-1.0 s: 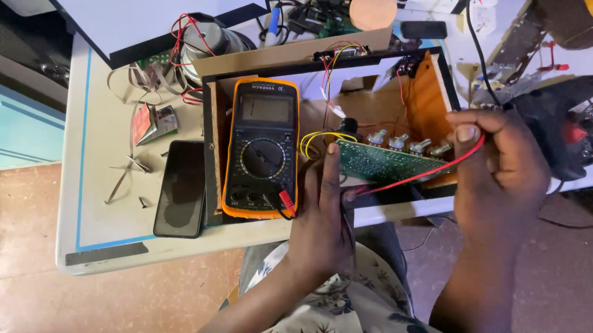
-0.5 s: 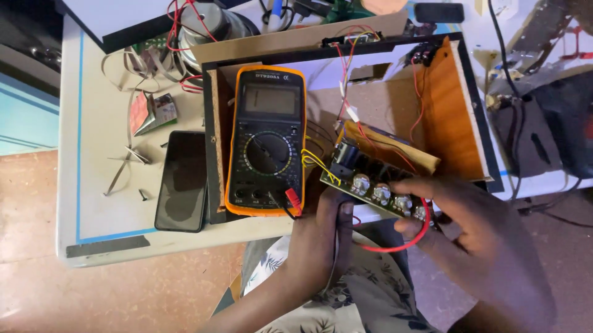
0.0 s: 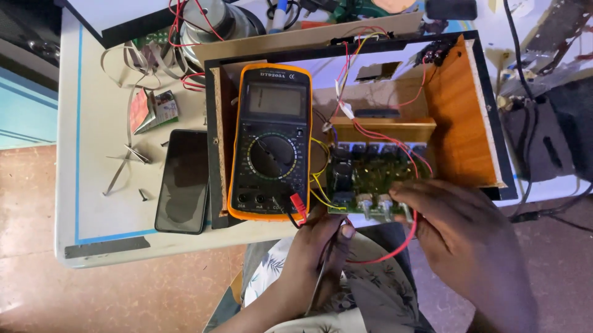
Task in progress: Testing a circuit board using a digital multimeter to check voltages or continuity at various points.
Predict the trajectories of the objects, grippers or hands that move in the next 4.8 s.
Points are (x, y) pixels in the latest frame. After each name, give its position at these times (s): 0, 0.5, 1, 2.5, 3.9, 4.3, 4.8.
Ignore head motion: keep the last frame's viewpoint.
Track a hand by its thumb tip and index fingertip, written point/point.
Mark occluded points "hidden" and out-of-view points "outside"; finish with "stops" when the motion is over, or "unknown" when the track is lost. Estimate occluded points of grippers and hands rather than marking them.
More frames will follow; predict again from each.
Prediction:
green circuit board with knobs: (380, 174) (366, 150) stops
red multimeter test lead: (406, 243) (397, 233) (410, 227) (388, 185) stops
black multimeter test lead: (325, 256) (345, 252) (344, 236) (340, 205) (337, 212) stops
left hand: (345, 227)/(346, 236) (363, 226)/(365, 195) (362, 203)/(368, 190) (348, 173)/(355, 168) (344, 184)/(357, 172) stops
right hand: (407, 216)/(395, 194) (387, 209)/(374, 174) (387, 188)/(393, 183) (373, 154)/(380, 148) stops

